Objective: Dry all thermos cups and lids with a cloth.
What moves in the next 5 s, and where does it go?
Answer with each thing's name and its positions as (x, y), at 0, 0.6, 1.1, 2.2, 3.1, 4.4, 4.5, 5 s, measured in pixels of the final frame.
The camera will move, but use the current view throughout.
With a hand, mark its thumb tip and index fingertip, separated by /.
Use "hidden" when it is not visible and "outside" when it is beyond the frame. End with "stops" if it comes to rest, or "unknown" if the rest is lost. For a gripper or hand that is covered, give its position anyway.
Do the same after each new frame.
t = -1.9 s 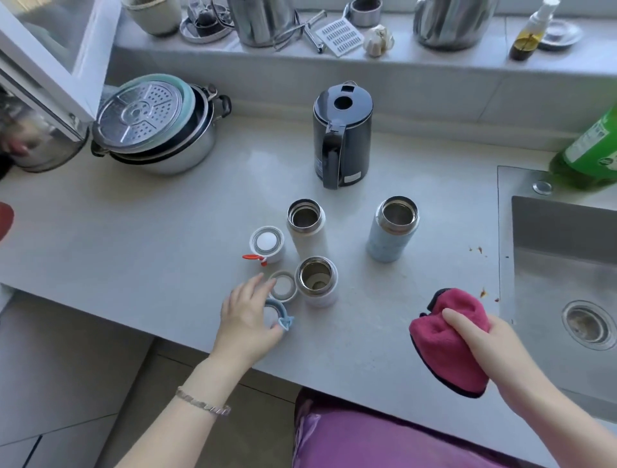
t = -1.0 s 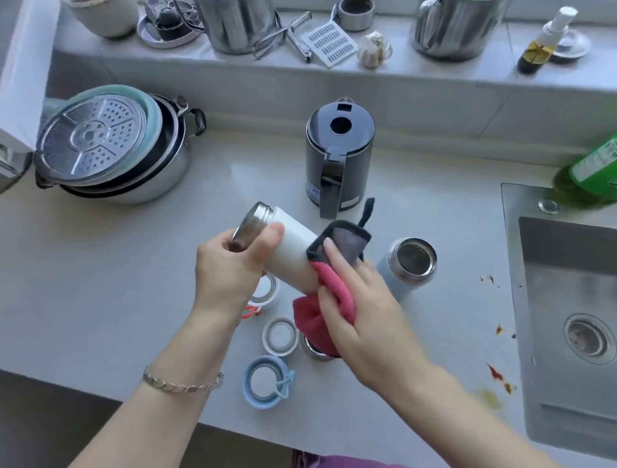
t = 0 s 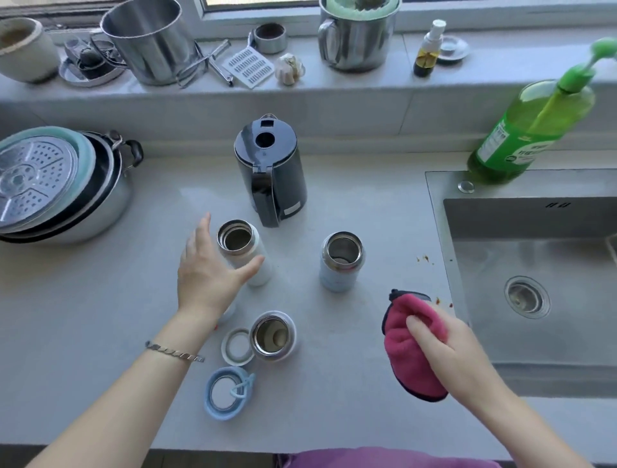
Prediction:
pink cloth with black trim: (415, 345) (532, 386) outside outside (569, 269) (563, 371) (556, 368) (616, 397)
light blue patterned thermos cup: (341, 262) (355, 265) outside outside (464, 292) (498, 330) (486, 320) (530, 344)
left hand: (258, 255)/(209, 214) (374, 263)/(350, 235) outside/(612, 256) (491, 315)/(491, 316) (423, 273)/(443, 286) (501, 269)/(479, 295) (477, 258)/(456, 286) (506, 266)/(497, 303)
right hand: (405, 318)/(391, 309) (509, 375)/(496, 341) outside outside (593, 235)/(603, 209) (499, 287)/(498, 316) (516, 283)/(498, 307) (513, 291)/(481, 325)

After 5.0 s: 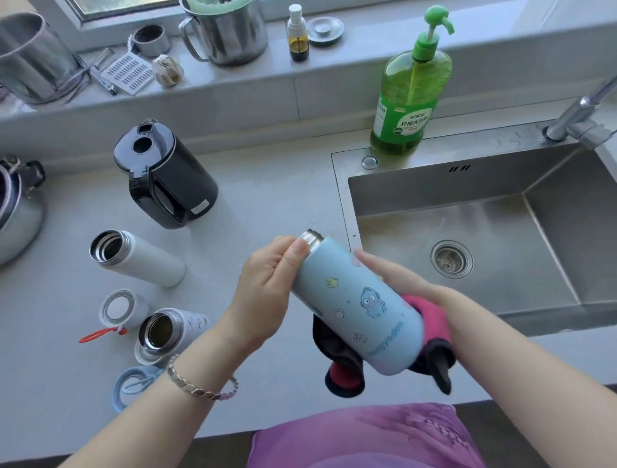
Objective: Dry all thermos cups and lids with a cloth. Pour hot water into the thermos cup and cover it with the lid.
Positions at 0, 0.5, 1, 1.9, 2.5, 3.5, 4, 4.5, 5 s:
pink cloth with black trim: (419, 340) (383, 321) (356, 285) (373, 279) (304, 280) (354, 294) (406, 237) (501, 31) (462, 22)
light blue patterned thermos cup: (357, 304) (335, 253) (305, 273) (303, 294) (248, 297) (196, 259) (195, 267) stops
left hand: (301, 237)/(304, 272) (292, 257)/(263, 227) (326, 306)/(279, 246) (281, 284)/(274, 256) (257, 282)/(228, 253) (206, 267)/(185, 235) (262, 223)/(252, 194) (387, 113)/(379, 116) (363, 129)/(356, 135)
right hand: (335, 259)/(325, 293) (374, 270)/(354, 248) (351, 268)/(332, 287) (333, 309)/(322, 274) (254, 312)/(249, 271) (318, 291)/(310, 271) (412, 225)/(386, 216) outside (504, 21)/(490, 2)

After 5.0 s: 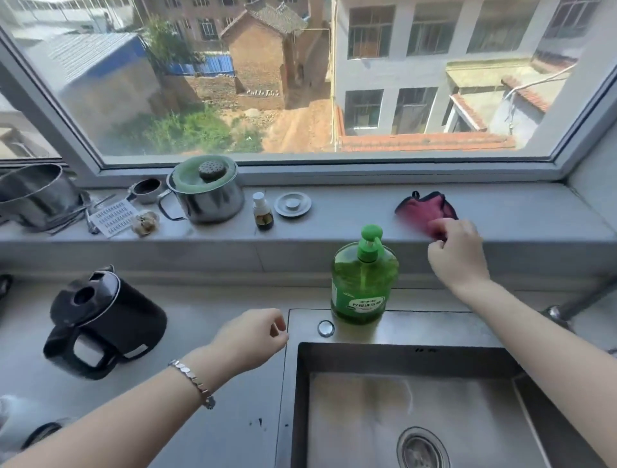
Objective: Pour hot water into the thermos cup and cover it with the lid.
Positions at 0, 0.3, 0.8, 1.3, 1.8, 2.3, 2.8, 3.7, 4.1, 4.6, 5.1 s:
white thermos cup: (21, 422) (21, 422) (21, 422) (3, 425) (7, 384) (55, 369) (63, 380) (53, 389) (50, 394) (46, 397) (44, 398)
black electric kettle: (106, 322) (106, 322) (106, 322) (113, 318) (128, 326) (104, 363) (114, 374) (96, 383) (94, 384) (78, 386) (71, 387)
left hand: (290, 326)/(285, 327) (129, 401)/(130, 400) outside outside/(9, 385) outside (32, 389)/(45, 340) (41, 397)/(57, 352) (35, 403)/(50, 360) (34, 408)/(50, 362) (32, 412)/(48, 369) (32, 412)/(48, 367)
right hand: (441, 243)/(430, 221) (235, 338)/(224, 337) (29, 344)/(63, 363) (87, 311)/(88, 345) (109, 315)/(110, 337) (31, 355)/(85, 366) (63, 358)/(86, 367) (30, 369)/(61, 359) (24, 372)/(57, 362) (7, 375)/(30, 359) outside/(16, 356)

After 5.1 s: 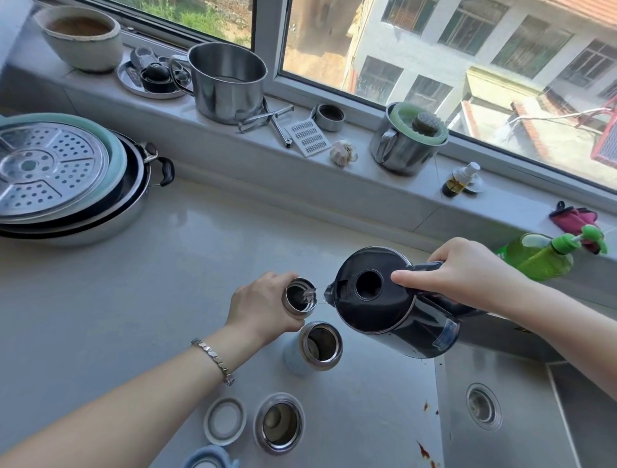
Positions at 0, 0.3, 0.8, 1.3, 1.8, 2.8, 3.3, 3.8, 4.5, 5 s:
white thermos cup: (296, 301) (294, 301) (292, 299) (279, 303) (263, 309) (262, 301) stops
black electric kettle: (391, 301) (391, 299) (386, 297) (376, 295) (393, 330) (422, 369) (429, 371) (427, 373) (431, 371) (431, 369)
left hand: (305, 312)/(302, 274) (303, 312)/(300, 274) (301, 309)/(298, 275) (300, 313)/(291, 280) (274, 321)/(267, 286) (327, 372)/(324, 329) stops
right hand: (392, 281)/(458, 270) (391, 276)/(455, 266) (389, 274)/(453, 272) (400, 278)/(440, 297) (415, 311)/(458, 335) (417, 339)/(482, 349) (418, 340)/(488, 351) (412, 339)/(483, 349) (410, 334)/(480, 349) (405, 332)/(475, 347)

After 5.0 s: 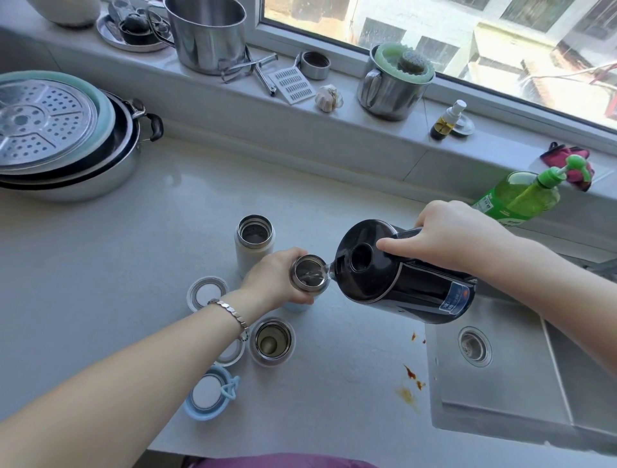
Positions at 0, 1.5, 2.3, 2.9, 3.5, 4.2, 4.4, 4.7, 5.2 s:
black electric kettle: (400, 271) (387, 289) (374, 353) (375, 352) (376, 350) (379, 345) stops
left hand: (312, 300)/(311, 259) (312, 301)/(287, 240) (298, 375)/(288, 320) stops
right hand: (377, 243)/(439, 248) (394, 256)/(450, 273) (369, 332)/(436, 338) (349, 329)/(415, 338) (336, 325)/(398, 326) (329, 317)/(383, 318) stops

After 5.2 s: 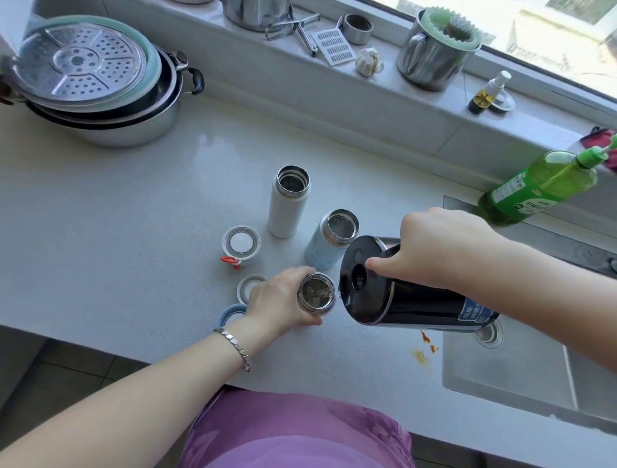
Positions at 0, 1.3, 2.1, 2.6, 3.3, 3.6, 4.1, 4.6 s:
white thermos cup: (288, 202) (288, 202) (288, 202) (288, 202) (281, 199) (282, 196) (281, 193) (289, 189)
black electric kettle: (412, 286) (346, 149) stops
plain white lid: (253, 290) (253, 290) (267, 277) (310, 160) (287, 173) (290, 176) (292, 178) (294, 170)
left hand: (323, 318)/(315, 267) (261, 284)/(271, 262) (255, 305)/(276, 259) (290, 224)/(267, 161) (295, 211)/(293, 180) (295, 211)/(293, 179) (296, 209)/(292, 179) (260, 264)/(248, 222)
right hand: (365, 253)/(417, 254) (369, 139)/(374, 171) (379, 238)/(376, 231) (288, 177)/(299, 136) (263, 190)/(293, 166) (274, 198)/(278, 153) (281, 198)/(272, 158) (312, 214)/(310, 192)

